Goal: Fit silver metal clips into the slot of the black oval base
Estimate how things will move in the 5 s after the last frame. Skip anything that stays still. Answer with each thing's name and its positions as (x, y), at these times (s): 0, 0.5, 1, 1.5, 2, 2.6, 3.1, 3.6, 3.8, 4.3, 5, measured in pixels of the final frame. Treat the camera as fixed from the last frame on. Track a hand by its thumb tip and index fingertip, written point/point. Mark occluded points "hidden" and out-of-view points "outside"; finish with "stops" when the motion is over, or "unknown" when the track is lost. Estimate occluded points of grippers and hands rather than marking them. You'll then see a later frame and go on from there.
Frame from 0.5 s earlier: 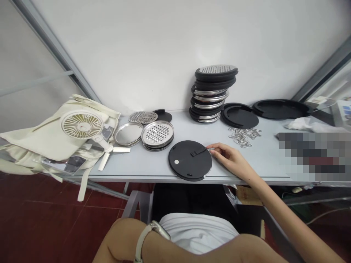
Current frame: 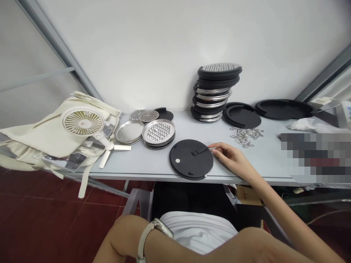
right hand: (214, 151)/(208, 148) (216, 148)/(212, 144) (210, 144)/(204, 145) (210, 148)/(205, 146) stops

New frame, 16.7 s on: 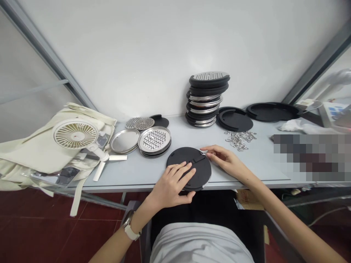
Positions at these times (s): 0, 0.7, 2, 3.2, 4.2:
right hand: (208, 154)/(201, 150) (207, 154)/(200, 153) (207, 157)/(201, 154) (208, 155)/(206, 156) (208, 153)/(200, 153)

